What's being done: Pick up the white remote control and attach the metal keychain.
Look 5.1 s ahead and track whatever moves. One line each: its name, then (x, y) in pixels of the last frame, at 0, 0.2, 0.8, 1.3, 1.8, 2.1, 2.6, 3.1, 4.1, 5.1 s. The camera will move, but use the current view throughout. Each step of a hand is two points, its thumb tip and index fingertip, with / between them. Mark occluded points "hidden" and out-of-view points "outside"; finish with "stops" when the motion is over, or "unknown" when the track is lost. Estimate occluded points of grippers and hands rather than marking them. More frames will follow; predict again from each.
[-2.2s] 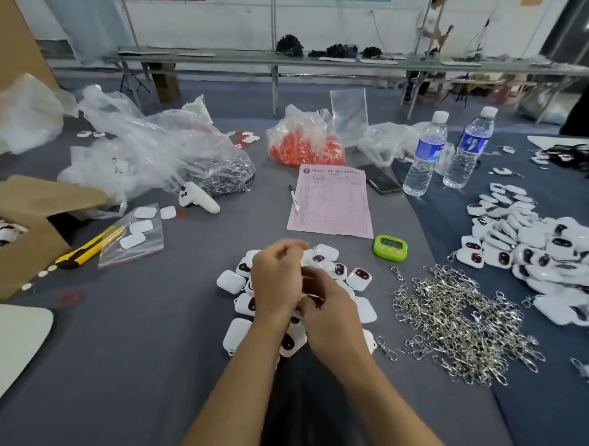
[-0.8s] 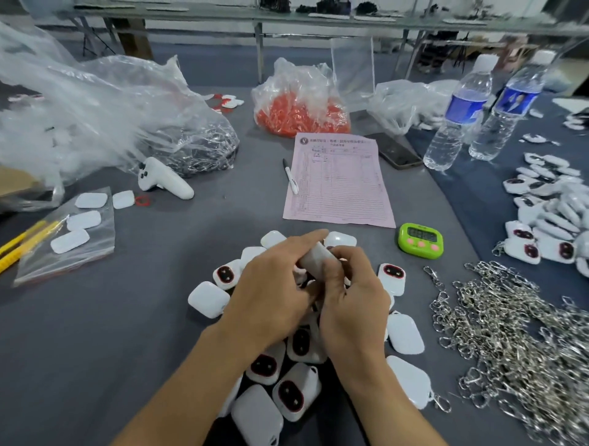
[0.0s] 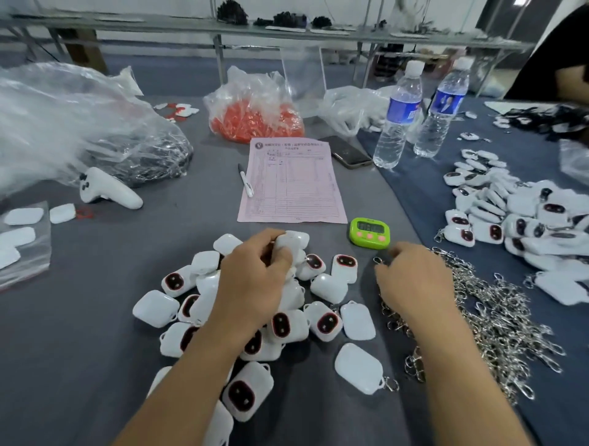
white remote control fob: (286, 247) (289, 252) (284, 264) (269, 261) (270, 263) (271, 264) (256, 254) (322, 252) (327, 265) (323, 275)
metal keychain clasp: (379, 262) (368, 267) (314, 254) (303, 261) (308, 265) (308, 264) hidden hidden (303, 273) (283, 306)
left hand: (285, 246)/(294, 239) (290, 250)/(298, 238) (304, 270)/(304, 258) (295, 251)/(297, 248) (300, 257)/(303, 251) (300, 261)/(302, 257) (283, 243)/(287, 241) (265, 242)/(267, 244) (294, 274)/(303, 267) (289, 298)/(293, 293)
right hand: (384, 267)/(383, 264) (377, 263)/(372, 268) (317, 250)/(306, 254) (334, 253)/(336, 230) (310, 259)/(306, 259) (309, 261)/(303, 261) (285, 270)/(270, 251) (318, 254)/(311, 259) (305, 276)/(303, 277) (314, 283)/(305, 273)

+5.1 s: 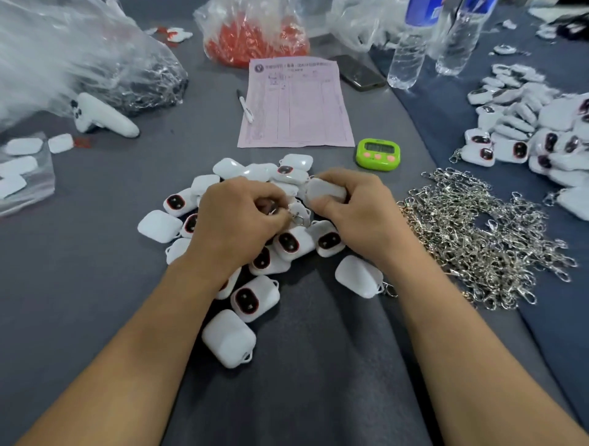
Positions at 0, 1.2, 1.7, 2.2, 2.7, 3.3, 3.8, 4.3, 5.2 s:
white remote control fob: (324, 191) (314, 201) (318, 200) (324, 198) (323, 190) (326, 182) (323, 180) (326, 179) (304, 187)
metal keychain clasp: (279, 210) (291, 218) (295, 209) (301, 201) (302, 194) (306, 185) (299, 191) (303, 183) (300, 183)
left hand: (288, 212)/(292, 207) (300, 216)/(295, 217) (296, 207)/(297, 205) (303, 199)/(301, 204) (301, 198)/(304, 197) (303, 189)/(308, 198) (296, 194)/(297, 202) (297, 190)/(300, 191) (276, 210)/(276, 224)
right hand: (315, 199)/(306, 190) (307, 205)/(300, 201) (312, 205)/(307, 199) (317, 198)/(308, 193) (317, 190)/(309, 189) (319, 181)/(308, 184) (318, 182)/(308, 178) (323, 178)/(316, 178) (295, 192)/(290, 179)

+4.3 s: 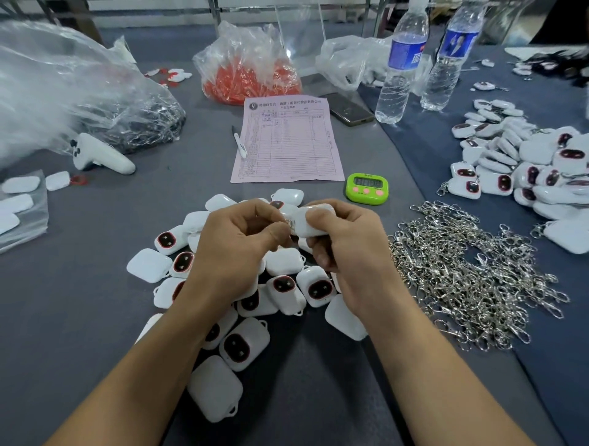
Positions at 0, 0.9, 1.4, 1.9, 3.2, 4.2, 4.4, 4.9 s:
white remote control fob: (312, 220) (290, 229) (309, 219) (193, 195) (161, 199) stops
metal keychain clasp: (290, 224) (287, 224) (285, 223) hidden (161, 219) stops
white remote control fob: hidden hidden hidden hidden (289, 219) (284, 234) (284, 235) (264, 231)
left hand: (285, 228)/(288, 231) (265, 248)/(264, 264) (280, 227)/(285, 232) (175, 194)/(186, 189) (270, 210)/(278, 197) (300, 239)/(300, 238) (299, 239)/(300, 232) (299, 225)/(298, 213)
right hand: (312, 215)/(304, 216) (283, 231)/(278, 219) (305, 215)/(297, 212) (274, 255)/(262, 246) (290, 232)/(291, 216) (362, 243)/(359, 237) (354, 217)/(346, 223) (312, 227)/(302, 224)

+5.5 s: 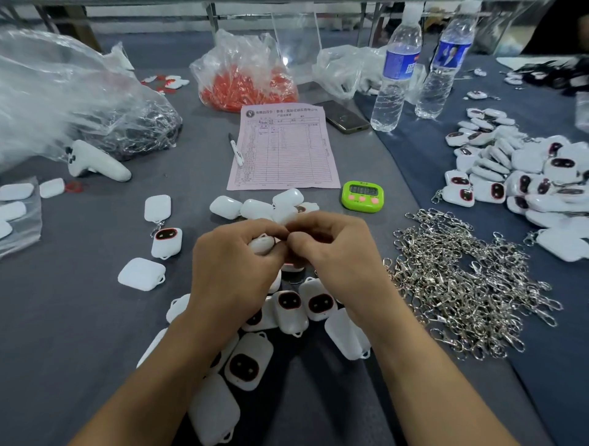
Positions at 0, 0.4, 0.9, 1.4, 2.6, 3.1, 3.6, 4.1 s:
white remote control fob: (262, 244) (258, 241) (252, 233) (289, 239) (324, 236) (328, 234) (325, 237) (323, 238)
metal keychain clasp: (284, 239) (301, 232) (292, 226) (259, 222) (292, 236) (296, 246) (295, 253) (294, 252)
left hand: (288, 238)/(292, 233) (294, 241)/(296, 228) (283, 226)/(286, 222) (253, 206)/(259, 208) (287, 239)/(292, 232) (294, 245)/(296, 237) (290, 259)/(296, 252) (290, 261)/(295, 252)
right hand: (297, 240)/(283, 232) (309, 224)/(304, 221) (265, 250)/(249, 239) (292, 237)/(284, 226) (295, 248)/(293, 242) (301, 244)/(297, 236) (298, 250)/(292, 242) (297, 255)/(291, 248)

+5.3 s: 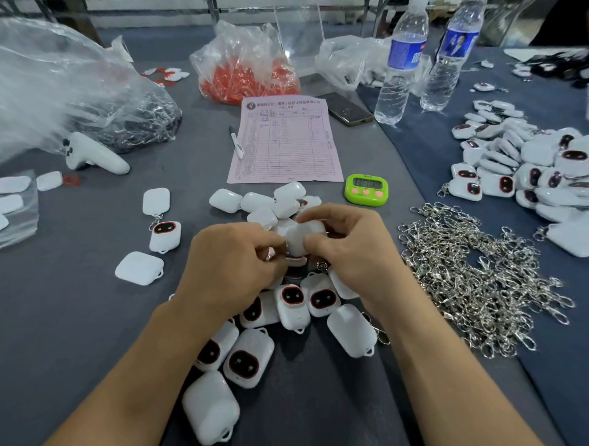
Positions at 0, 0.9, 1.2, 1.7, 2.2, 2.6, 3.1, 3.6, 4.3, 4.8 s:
white remote control fob: (305, 237) (303, 246) (306, 243) (317, 238) (315, 244) (316, 235) (317, 228) (316, 226) (317, 219) (307, 225)
metal keychain clasp: (272, 253) (270, 256) (276, 251) (297, 236) (297, 251) (298, 224) (298, 221) (295, 227) (296, 229) hidden
left hand: (286, 258)/(290, 248) (282, 261)/(284, 259) (283, 255)/(283, 254) (296, 242)/(296, 229) (300, 254)/(301, 252) (304, 236)/(294, 232) (299, 230)/(300, 226) (292, 237)/(294, 239) (293, 235)/(294, 240) (282, 252)/(279, 263)
right hand: (309, 244)/(297, 225) (311, 247)/(292, 235) (313, 244)/(297, 232) (317, 238)/(305, 227) (319, 245)/(304, 233) (314, 236)/(302, 223) (321, 233)/(303, 218) (316, 227)/(306, 213) (320, 219)/(309, 205) (308, 226)/(294, 210)

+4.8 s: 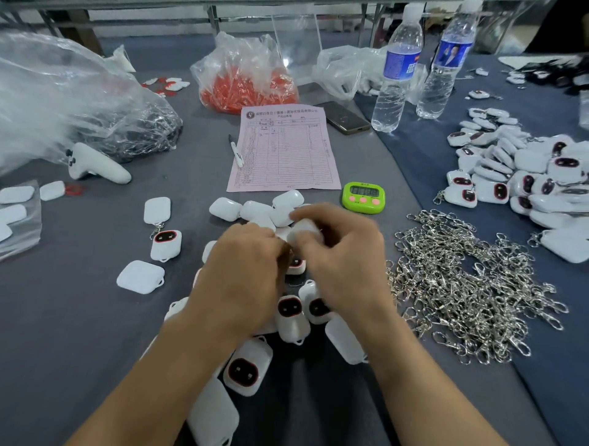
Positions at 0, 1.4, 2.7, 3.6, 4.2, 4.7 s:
white remote control fob: (305, 234) (316, 228) (183, 225) stops
metal keychain clasp: hidden (297, 226) (166, 220) stops
white remote control fob: (166, 246) (166, 246) (166, 244) (268, 230) (284, 251) (288, 255)
left hand: (280, 260)/(277, 271) (299, 232)/(307, 245) (162, 228)/(156, 210) (269, 216)/(277, 211) (290, 241)/(293, 230) (292, 244)/(299, 235)
right hand: (306, 235)/(292, 219) (316, 226)/(309, 214) (272, 270)/(256, 260) (277, 235)/(267, 238) (367, 255)/(356, 250) (362, 255)/(356, 251)

